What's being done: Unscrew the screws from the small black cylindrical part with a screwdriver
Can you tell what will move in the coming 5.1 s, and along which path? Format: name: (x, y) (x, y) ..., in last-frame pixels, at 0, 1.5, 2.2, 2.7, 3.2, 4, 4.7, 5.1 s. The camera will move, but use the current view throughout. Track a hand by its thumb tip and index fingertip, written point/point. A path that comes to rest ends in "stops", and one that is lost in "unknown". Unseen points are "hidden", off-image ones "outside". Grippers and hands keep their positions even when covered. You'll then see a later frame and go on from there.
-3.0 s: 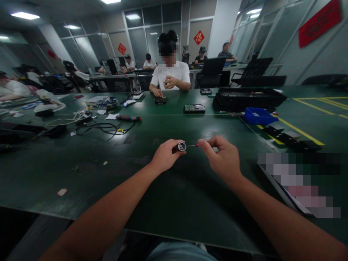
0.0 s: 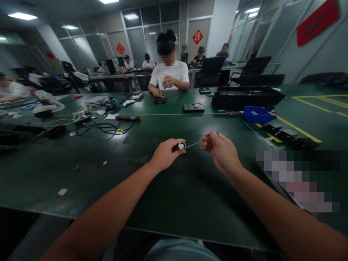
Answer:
small red-handled screwdriver: (201, 141) (195, 145) (202, 143) (199, 142) (196, 144) (203, 140) (198, 144) (204, 144)
right hand: (210, 130)/(206, 136) (197, 141)/(202, 145) (210, 130)/(205, 137) (205, 135)/(202, 137) (197, 142)/(197, 141) (212, 130)/(208, 134) (203, 138)/(200, 140) (206, 135)/(205, 138)

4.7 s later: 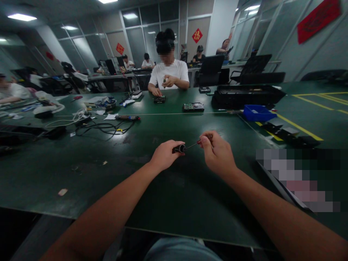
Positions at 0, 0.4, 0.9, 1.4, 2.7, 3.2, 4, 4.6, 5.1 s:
small dark round insert: hidden (190, 157) (191, 158) (186, 149) hidden hidden hidden hidden hidden
right hand: (202, 137)/(200, 139) (206, 134)/(204, 136) (192, 158)/(193, 158) (189, 149)/(186, 147) (196, 140)/(194, 141) (198, 140)/(196, 137) (199, 138)/(199, 142) (198, 143)/(196, 144) (207, 132)/(203, 136)

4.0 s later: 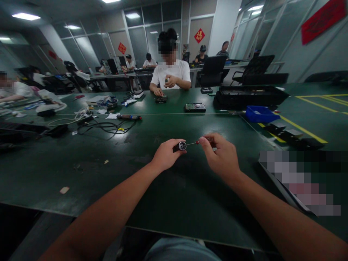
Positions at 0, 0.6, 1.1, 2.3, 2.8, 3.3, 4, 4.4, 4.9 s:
right hand: (201, 138)/(201, 142) (200, 144)/(198, 144) (209, 133)/(205, 136) (202, 140)/(199, 141) (214, 129)/(208, 136) (204, 135)/(202, 140) (197, 146)/(196, 146) (203, 142)/(200, 136) (214, 130)/(209, 134)

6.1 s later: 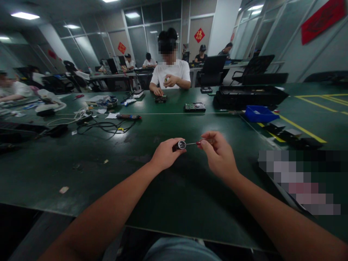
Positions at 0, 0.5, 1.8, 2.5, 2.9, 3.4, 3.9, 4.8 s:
right hand: (202, 140)/(201, 137) (210, 132)/(206, 135) (194, 143)/(200, 146) (209, 131)/(206, 136) (206, 134)/(203, 136) (200, 142)/(199, 142) (210, 130)/(206, 135) (201, 138)/(199, 137)

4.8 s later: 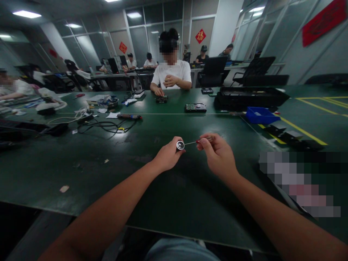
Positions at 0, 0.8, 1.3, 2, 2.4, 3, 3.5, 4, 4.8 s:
small red-handled screwdriver: (197, 142) (195, 147) (195, 146) (196, 146) (201, 142) (196, 144) (192, 148) (194, 148) (195, 146)
left hand: (184, 151)/(184, 143) (182, 151)/(183, 146) (175, 154)/(182, 144) (177, 153)/(182, 145) (177, 149)/(182, 144) (179, 151)/(183, 148) (178, 152)/(181, 151) (187, 153)/(181, 153) (182, 149)/(179, 150)
right hand: (202, 139)/(200, 138) (200, 143)/(196, 141) (199, 143)/(196, 142) (200, 142)/(198, 141) (211, 132)/(208, 137) (199, 140)/(198, 141) (195, 147)/(191, 145) (198, 145)/(193, 144) (199, 142)/(196, 145)

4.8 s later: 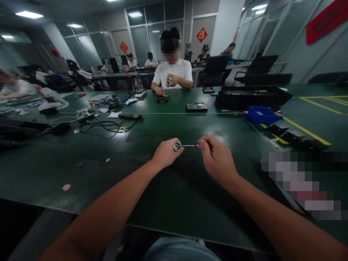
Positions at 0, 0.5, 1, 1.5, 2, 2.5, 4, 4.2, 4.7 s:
right hand: (200, 141)/(198, 144) (199, 142)/(196, 146) (194, 146)/(196, 143) (193, 150)/(190, 145) (197, 145)/(194, 145) (208, 133)/(204, 139) (192, 147)/(199, 152) (191, 148)/(198, 152) (198, 142)/(196, 141)

